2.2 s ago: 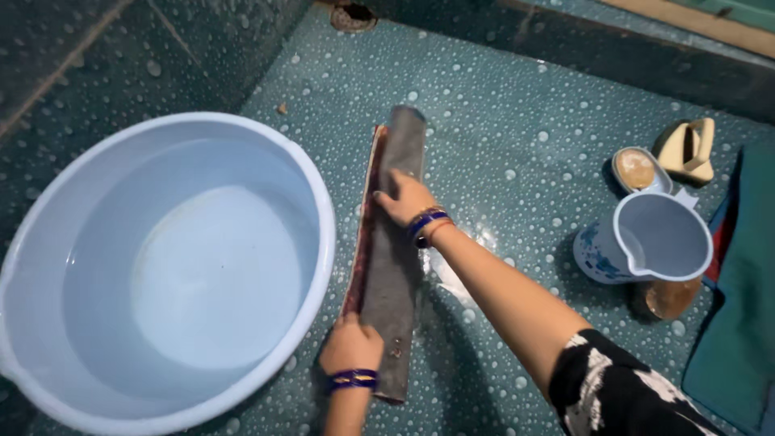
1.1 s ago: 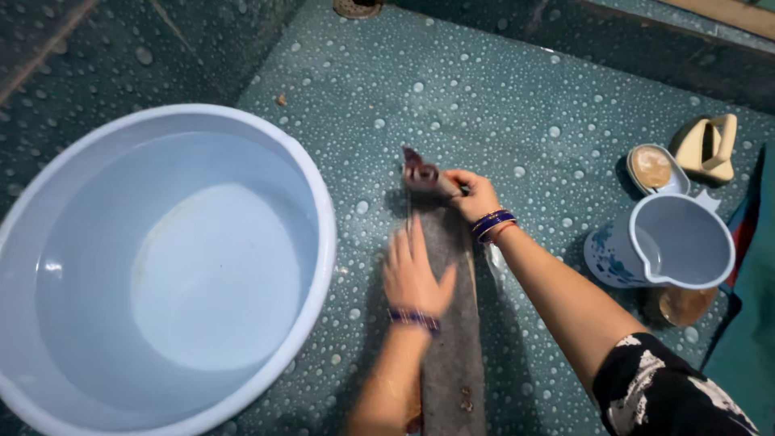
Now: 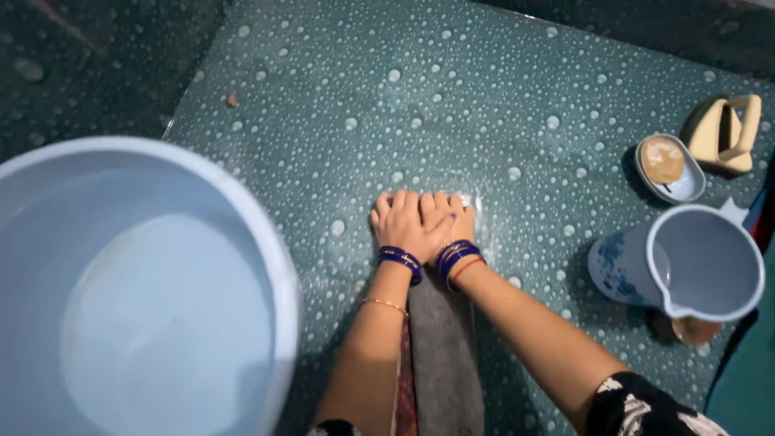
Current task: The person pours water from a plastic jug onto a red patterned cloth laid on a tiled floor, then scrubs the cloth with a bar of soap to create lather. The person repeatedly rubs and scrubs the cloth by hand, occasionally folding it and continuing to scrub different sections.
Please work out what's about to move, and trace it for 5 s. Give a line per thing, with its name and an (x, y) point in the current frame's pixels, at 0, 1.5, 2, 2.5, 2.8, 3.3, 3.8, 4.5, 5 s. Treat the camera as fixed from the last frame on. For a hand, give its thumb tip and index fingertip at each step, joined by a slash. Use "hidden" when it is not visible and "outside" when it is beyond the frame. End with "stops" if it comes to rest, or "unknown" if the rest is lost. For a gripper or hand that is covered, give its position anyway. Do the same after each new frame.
red patterned cloth: (436, 317) (459, 368) (458, 328) (453, 334) (451, 348) (456, 324) (451, 330) (439, 323) (439, 312)
left hand: (451, 216)/(422, 204) (477, 273)/(443, 243) (460, 233)/(444, 237) (458, 220)/(440, 226) (418, 231)/(414, 221) (395, 246)/(413, 240) (418, 280)/(415, 279) (356, 294)/(341, 289) (413, 345)/(384, 311)
right hand: (416, 220)/(426, 207) (448, 262)/(457, 239) (446, 236)/(453, 241) (444, 228)/(452, 229) (456, 261)/(495, 213) (483, 220)/(502, 201) (433, 287)/(446, 280) (547, 277)/(550, 273) (426, 324)/(434, 307)

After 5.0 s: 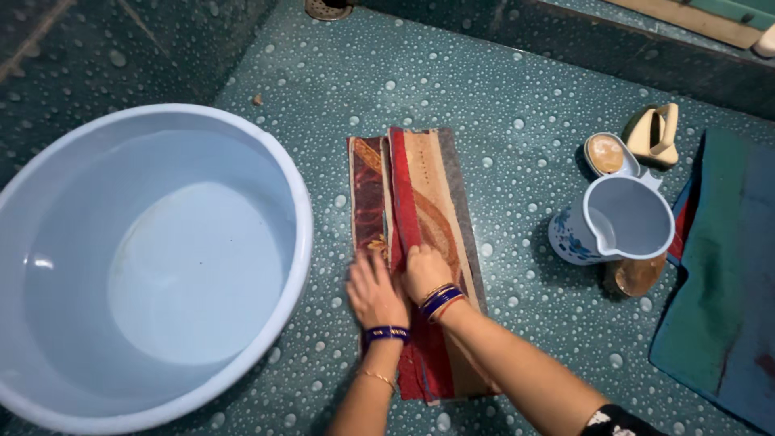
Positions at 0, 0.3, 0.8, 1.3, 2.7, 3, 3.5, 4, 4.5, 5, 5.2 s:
red patterned cloth: (418, 254) (439, 263) (444, 261) (442, 244) (423, 235) (425, 230) stops
blue floral plastic jug: (614, 220) (614, 220) (614, 220) (614, 220) (615, 196) (595, 196) stops
tan bar of soap: (605, 154) (605, 154) (605, 154) (605, 154) (605, 154) (605, 154) (600, 149) (596, 144) (588, 148) stops
left hand: (397, 280)/(373, 249) (411, 289)/(391, 258) (405, 284)/(382, 253) (422, 242)/(399, 209) (418, 234)/(405, 209) stops
right hand: (408, 267)/(414, 255) (503, 244)/(527, 249) (432, 250)/(449, 220) (423, 256)/(434, 215) (523, 228)/(537, 230) (562, 194)/(567, 196) (594, 143)/(625, 155) (586, 141)/(637, 161) (584, 141)/(606, 154) (585, 142)/(604, 148) (591, 138)/(603, 143)

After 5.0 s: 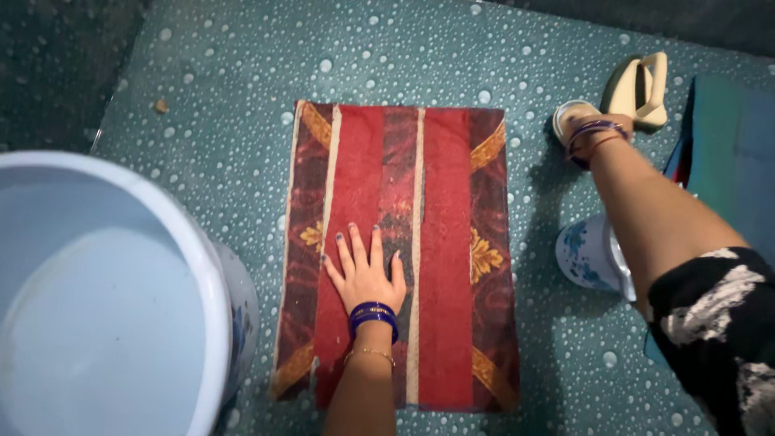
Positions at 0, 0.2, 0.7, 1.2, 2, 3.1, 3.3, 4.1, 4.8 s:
tan bar of soap: (576, 119) (574, 123) (545, 132) (372, 278) hidden hidden (358, 277) hidden hidden
left hand: (396, 257)/(373, 229) (395, 258)/(372, 229) (398, 261)/(372, 226) (412, 318)/(329, 274) (416, 318)/(328, 274) (412, 313)/(324, 273) (412, 313)/(327, 270) (412, 319)/(375, 269) (418, 334)/(424, 306)
right hand: (573, 120)/(593, 124) (578, 115)/(592, 118) (553, 114)/(536, 89) (370, 294)/(358, 270) (361, 206)/(346, 187) (375, 192)/(364, 170) (375, 292)/(356, 278) (430, 219)/(425, 198) (414, 240)/(397, 220)

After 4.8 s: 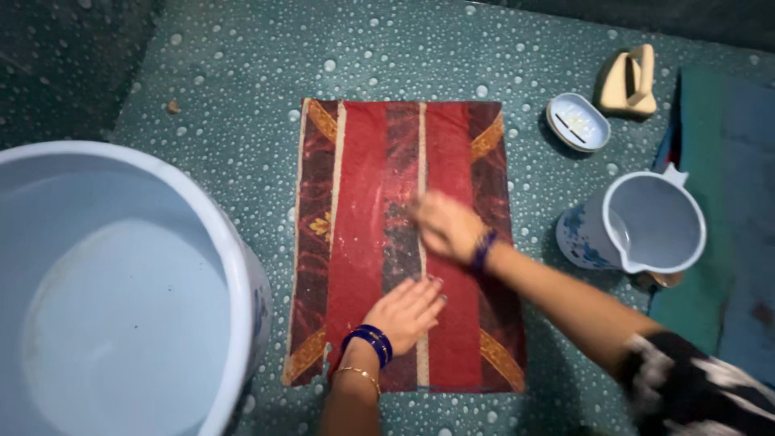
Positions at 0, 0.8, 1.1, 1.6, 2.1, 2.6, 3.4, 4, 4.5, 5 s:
red patterned cloth: (404, 240) (413, 234) (409, 242) (406, 241) (406, 237) (408, 238) (413, 250) (413, 246) (414, 255) (421, 251)
tan bar of soap: hidden hidden (450, 232) (462, 199) (473, 166) (448, 234) (402, 357) hidden hidden hidden
left hand: (433, 320)/(438, 292) (434, 312)/(434, 282) (432, 313)/(431, 281) (430, 311)/(430, 279) (429, 307)/(429, 277) (415, 292)/(407, 266) (404, 350)/(310, 309) (403, 350)/(308, 305) (396, 341)/(295, 317) (398, 341)/(298, 317)
right hand: (426, 229)/(410, 209) (453, 213)/(449, 199) (451, 257)/(444, 234) (457, 209)/(456, 188) (466, 194)/(467, 173) (429, 214)/(425, 190) (402, 357)/(383, 334) (420, 350)/(400, 307) (337, 302)/(309, 275) (323, 281)/(308, 267)

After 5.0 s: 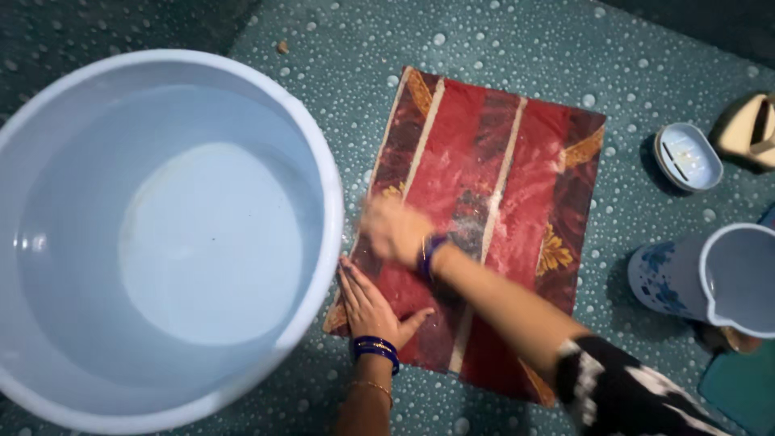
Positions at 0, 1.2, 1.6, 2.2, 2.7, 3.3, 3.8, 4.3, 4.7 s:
red patterned cloth: (478, 233) (466, 229) (467, 227) (467, 227) (465, 224) (468, 225) (469, 217) (476, 207) (472, 212)
left hand: (434, 313)/(346, 265) (400, 289)/(386, 255) (402, 288)/(385, 253) (403, 286)/(384, 252) (411, 287)/(385, 251) (414, 290)/(379, 249) (416, 293)/(381, 250) stops
right hand: (373, 239)/(361, 223) (490, 228)/(489, 201) (493, 342)/(469, 317) (500, 329)/(486, 318) (422, 310)/(411, 274) (399, 238)/(381, 217) (386, 227)/(365, 217) (384, 208)/(368, 201) (394, 84)/(388, 63)

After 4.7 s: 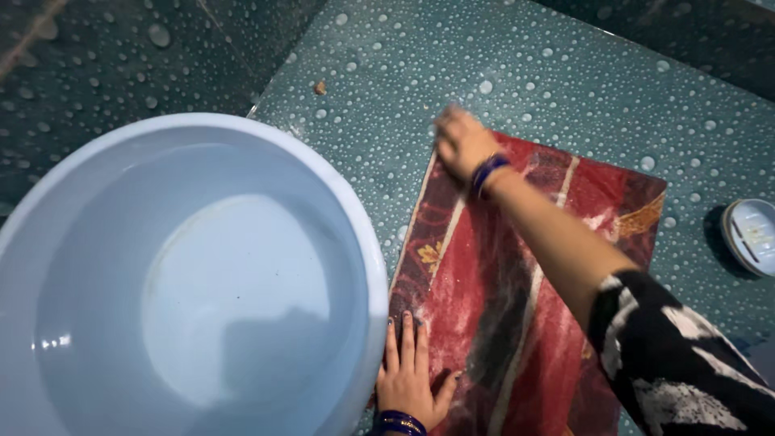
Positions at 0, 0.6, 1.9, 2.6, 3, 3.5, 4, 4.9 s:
red patterned cloth: (518, 288) (515, 288) (511, 306) (513, 302) (519, 300) (520, 313) (516, 314) (515, 304)
left hand: (455, 375)/(417, 324) (454, 378)/(406, 321) (455, 381)/(407, 325) (450, 371)/(417, 323) (441, 361)/(427, 327) (424, 366)/(421, 330) (455, 370)/(432, 328) (527, 310)/(516, 270)
right hand: (440, 141)/(436, 118) (498, 176)/(493, 158) (499, 278)/(490, 257) (508, 361)/(504, 346) (530, 397)/(541, 363) outside/(560, 416) outside/(537, 405) (565, 311)/(573, 283)

